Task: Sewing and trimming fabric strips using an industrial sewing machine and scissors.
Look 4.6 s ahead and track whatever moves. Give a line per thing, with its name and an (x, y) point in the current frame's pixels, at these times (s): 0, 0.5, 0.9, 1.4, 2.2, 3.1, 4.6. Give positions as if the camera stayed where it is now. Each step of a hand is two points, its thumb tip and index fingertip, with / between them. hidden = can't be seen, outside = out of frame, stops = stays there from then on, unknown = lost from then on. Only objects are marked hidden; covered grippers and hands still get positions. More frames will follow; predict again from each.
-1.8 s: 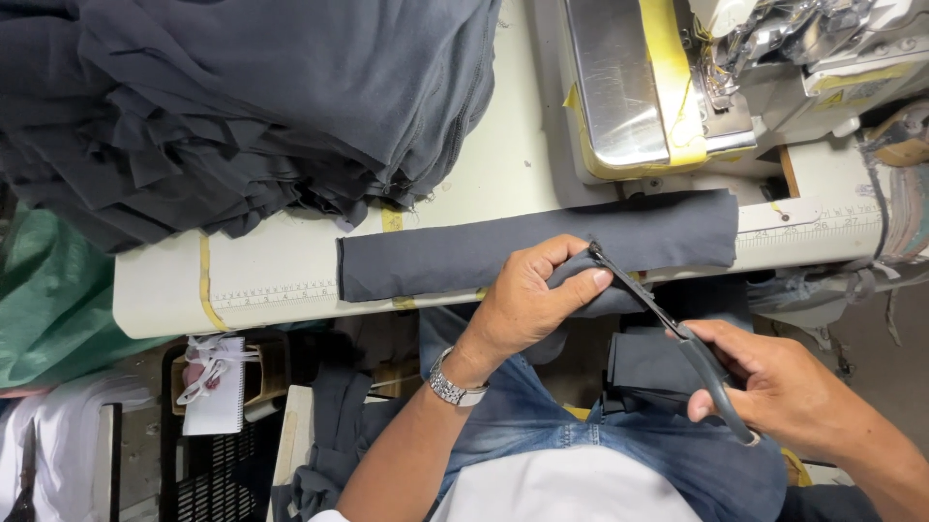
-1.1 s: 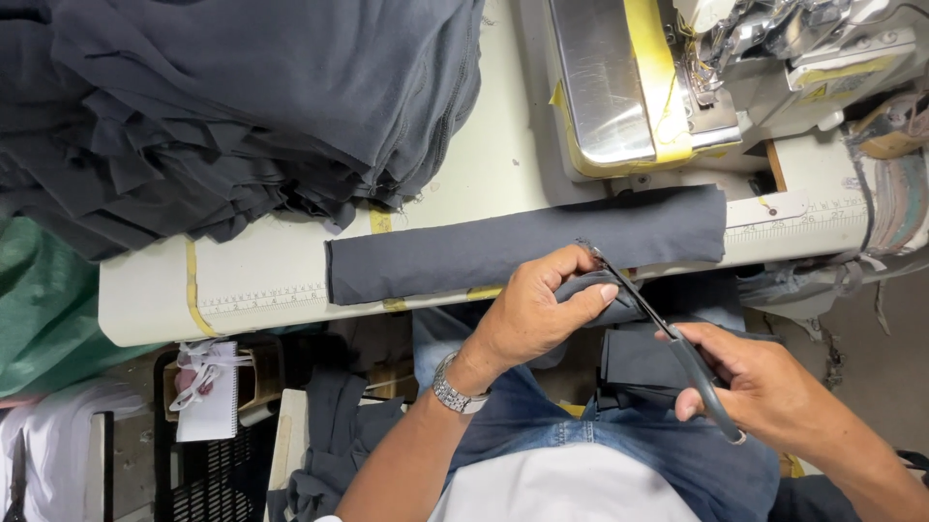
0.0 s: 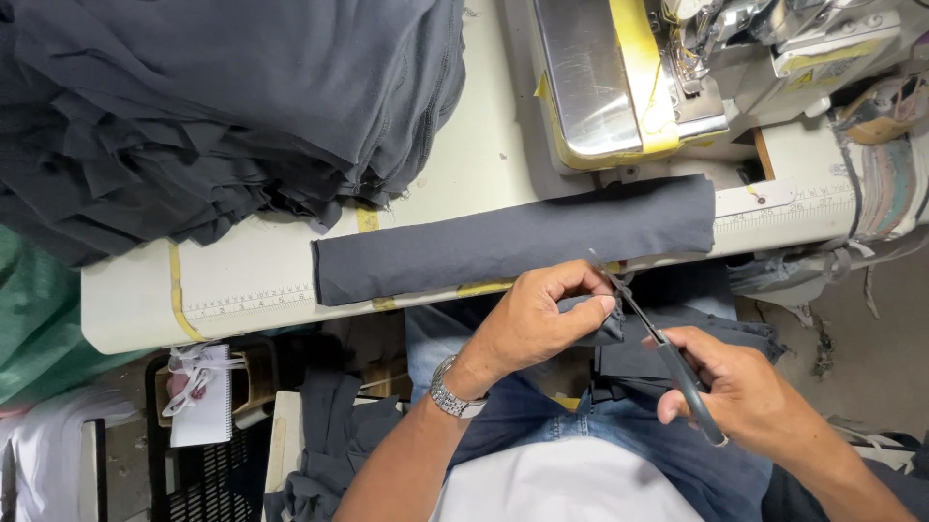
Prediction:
dark-handled scissors: (663, 345) (925, 365) outside outside hidden hidden hidden
gray fabric strip: (598, 320) (604, 314) (620, 318) (611, 318) (626, 306) (621, 323) (646, 339)
left hand: (608, 300)/(607, 309) (598, 287)/(595, 297) (610, 300)/(606, 310) (596, 296)/(595, 302) (603, 295)/(612, 293) (610, 301)/(619, 299) (636, 320)/(646, 314)
right hand: (660, 413)/(647, 349) (888, 385)/(901, 342) outside outside (653, 302)/(651, 290) (644, 307)/(642, 292) (665, 302)/(653, 287)

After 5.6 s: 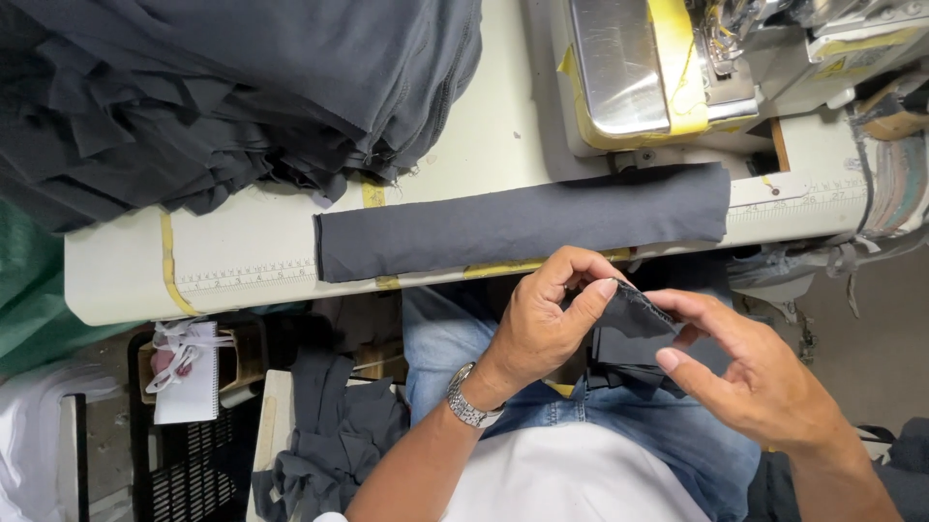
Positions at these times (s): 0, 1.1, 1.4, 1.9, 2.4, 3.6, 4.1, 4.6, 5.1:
stack of folded gray fabric pieces: (642, 377) (642, 377) (642, 377) (642, 377) (642, 377) (761, 414) (904, 323) outside outside
gray fabric strip: (631, 322) (693, 125) (693, 126) (630, 56) (627, 105) hidden hidden hidden hidden
left hand: (610, 284)/(615, 281) (713, 61)/(707, 69) (711, 63)/(700, 68) outside (616, 52)/(656, 23) (637, 381)/(645, 357) (700, 359)/(708, 340) (703, 208)/(707, 205) (720, 230)/(733, 214)
right hand: (666, 354)/(648, 298) (743, 126)/(737, 75) (741, 134)/(732, 109) (735, 129)/(715, 91) (771, 233)/(809, 164) (792, 420)/(757, 399) unknown

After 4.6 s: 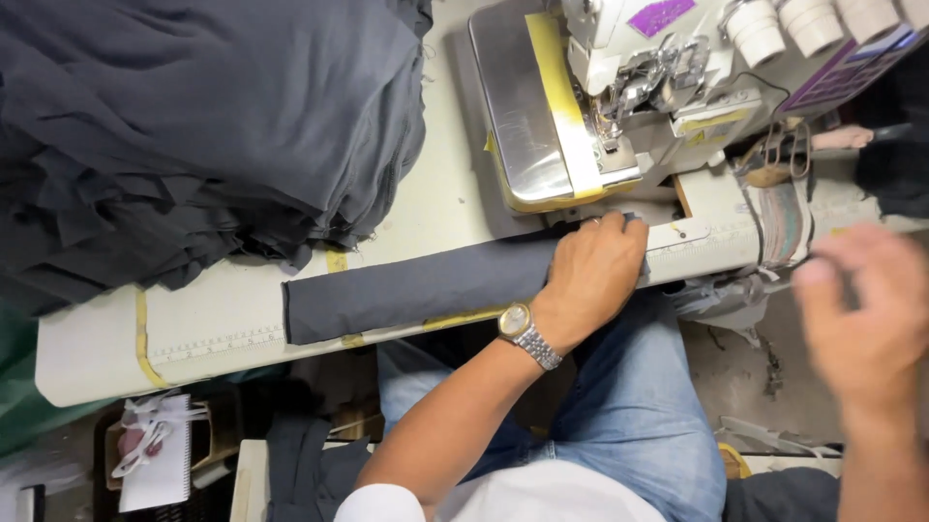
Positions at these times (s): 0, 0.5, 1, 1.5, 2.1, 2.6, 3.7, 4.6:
gray fabric strip: (464, 281) (477, 289) (484, 303) (579, 375) (569, 370) (611, 315) (584, 168) (617, 304)
left hand: (619, 254)/(622, 251) (627, 274)/(634, 259) (246, 329)/(254, 307) (597, 341)/(597, 345) (585, 338)/(579, 336) (609, 263)/(608, 246) (593, 119)/(581, 120) (618, 326)/(627, 293)
right hand: (824, 266)/(841, 240) (641, 262)/(639, 267) (672, 264)/(687, 250) (620, 344)/(603, 337) (611, 358)/(588, 339) (643, 263)/(636, 256) (638, 189)/(620, 171) (630, 309)/(622, 297)

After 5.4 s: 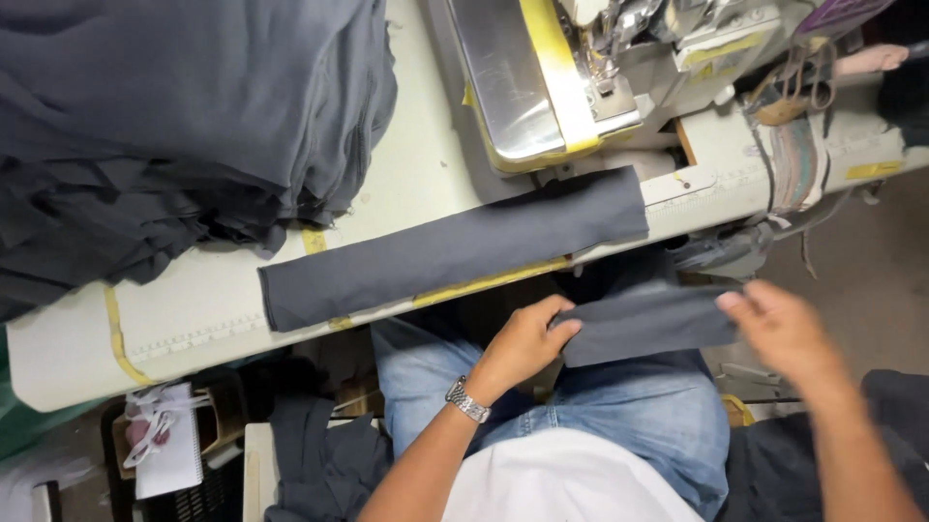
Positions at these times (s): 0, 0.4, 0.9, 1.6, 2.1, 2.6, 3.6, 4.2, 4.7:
gray fabric strip: (457, 252) (448, 252) (448, 250) (509, 222) (544, 301) (562, 320) (593, 135) (540, 41) (494, 43)
left hand: (577, 322)/(577, 315) (621, 208)/(620, 203) (620, 208)/(626, 214) (293, 288)/(306, 246) (518, 283)/(528, 279) (568, 289)/(548, 289) (589, 77)/(593, 81) outside (451, 23)/(466, 25)
right hand: (732, 299)/(756, 311) (688, 279)/(682, 250) (652, 203)/(653, 187) (647, 184)/(640, 179) (598, 267)/(596, 274) (597, 291)/(580, 285) (633, 122)/(643, 105) (622, 96)/(635, 103) (653, 191)/(655, 163)

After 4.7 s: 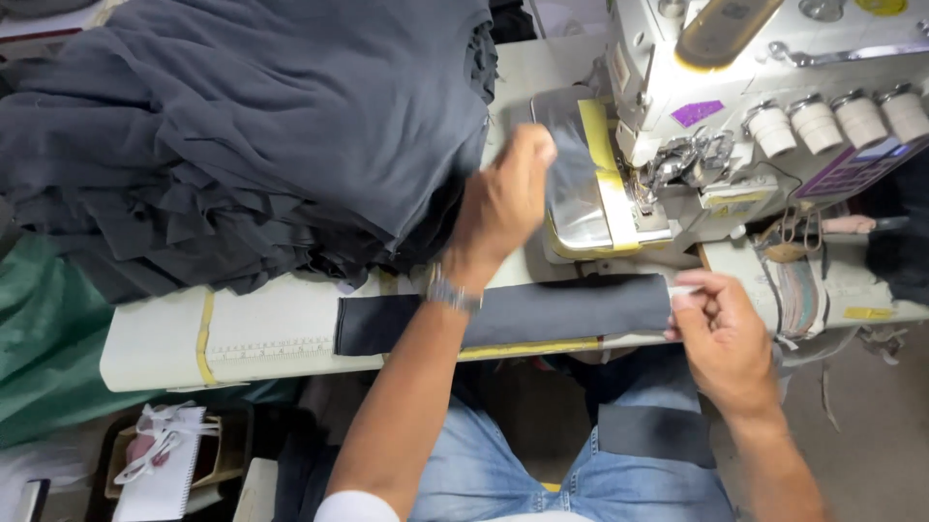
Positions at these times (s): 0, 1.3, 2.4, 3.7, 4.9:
gray fabric strip: (569, 174) (648, 426) stops
gray fabric strip: (515, 313) (494, 319) (560, 329) (616, 368) (583, 131)
left hand: (543, 158)/(552, 161) (658, 317)/(649, 307) (319, 317)/(316, 309) (611, 331)/(607, 309) (565, 105)/(563, 113)
right hand: (675, 296)/(677, 275) (707, 384)/(703, 362) (743, 315)/(748, 322) (645, 334)/(635, 332) (658, 225)/(671, 235)

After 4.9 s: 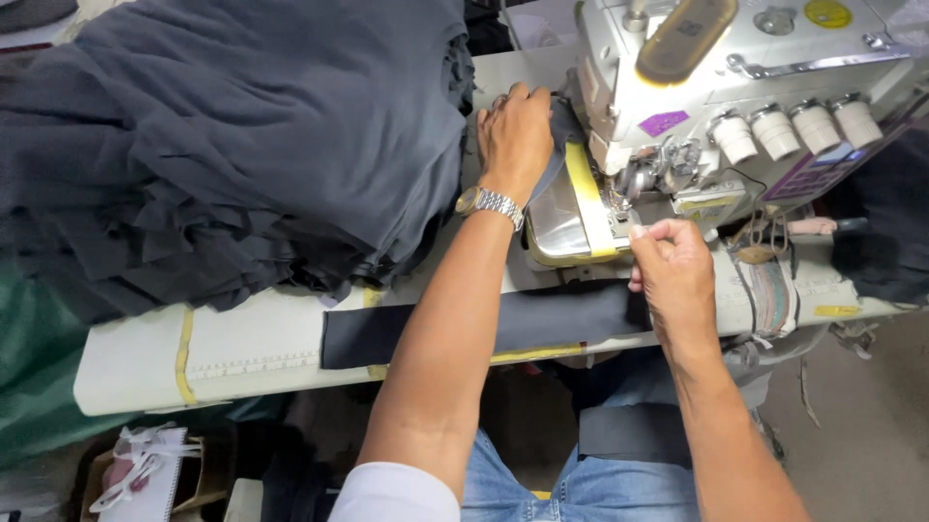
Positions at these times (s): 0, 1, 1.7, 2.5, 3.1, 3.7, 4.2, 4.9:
gray fabric strip: (560, 138) (640, 412) (633, 423) stops
gray fabric strip: (515, 320) (515, 320) (502, 310) (493, 314) (545, 301) (590, 352) (582, 373) (619, 246)
left hand: (542, 113)/(540, 121) (595, 395)/(599, 377) (623, 298)/(620, 300) (621, 298)/(623, 298) (369, 343)/(394, 289) (581, 344)/(594, 342) (597, 351)/(579, 352) (623, 215)/(617, 215)
right hand: (634, 229)/(646, 238) (725, 422)/(732, 404) (678, 307)/(668, 297) (655, 297)/(658, 301) (634, 286)/(625, 284) (623, 357)/(605, 344) (617, 370)/(603, 371) (644, 245)/(652, 239)

